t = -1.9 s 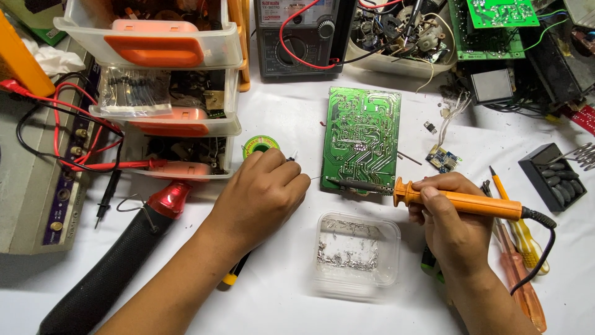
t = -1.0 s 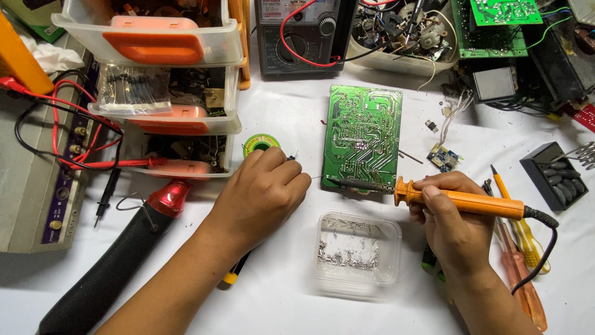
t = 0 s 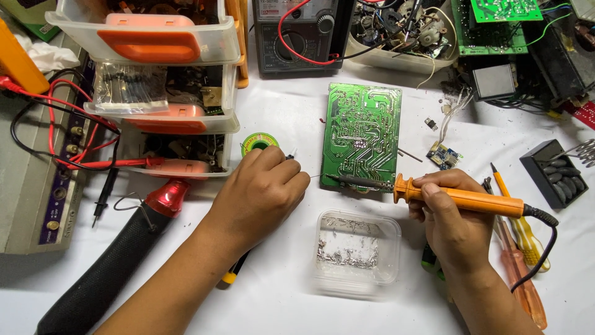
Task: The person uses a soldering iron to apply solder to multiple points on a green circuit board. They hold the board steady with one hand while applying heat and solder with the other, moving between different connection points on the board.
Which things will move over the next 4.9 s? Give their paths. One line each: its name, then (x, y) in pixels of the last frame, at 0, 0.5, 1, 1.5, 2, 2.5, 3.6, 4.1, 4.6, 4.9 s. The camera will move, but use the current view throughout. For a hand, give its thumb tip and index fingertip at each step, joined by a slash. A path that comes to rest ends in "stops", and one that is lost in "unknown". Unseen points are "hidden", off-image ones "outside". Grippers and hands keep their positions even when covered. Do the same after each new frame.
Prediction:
orange soldering iron: (442, 195) (442, 195) (441, 196) (455, 194) (508, 189) (584, 193) (567, 198) outside outside outside
thin solder wire: (315, 176) (316, 176) (315, 176) (316, 176) (317, 172) (332, 164) (332, 90) (330, 102) stops
left hand: (287, 173)/(285, 192) (286, 173)/(285, 193) (287, 172)/(285, 192) (288, 171)/(285, 192) (297, 175)/(291, 186) (308, 169)/(315, 165) (327, 97)/(323, 93) (321, 110)/(312, 106) (318, 111)/(312, 107) (316, 111)/(309, 109)
right hand: (429, 187)/(422, 188) (429, 187)/(422, 189) (429, 188)/(421, 190) (444, 186)/(435, 188) (504, 180)/(491, 179) (585, 184)/(566, 183) (578, 189)/(554, 188) outside outside outside

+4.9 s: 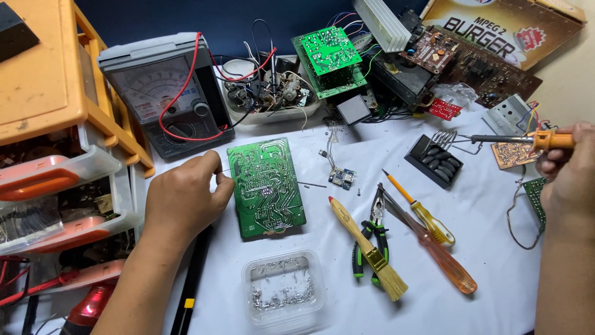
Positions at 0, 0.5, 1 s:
orange soldering iron: (562, 140) (525, 146) (519, 153)
right hand: (581, 128)/(564, 135) (529, 133)/(524, 140) (515, 143)/(514, 145)

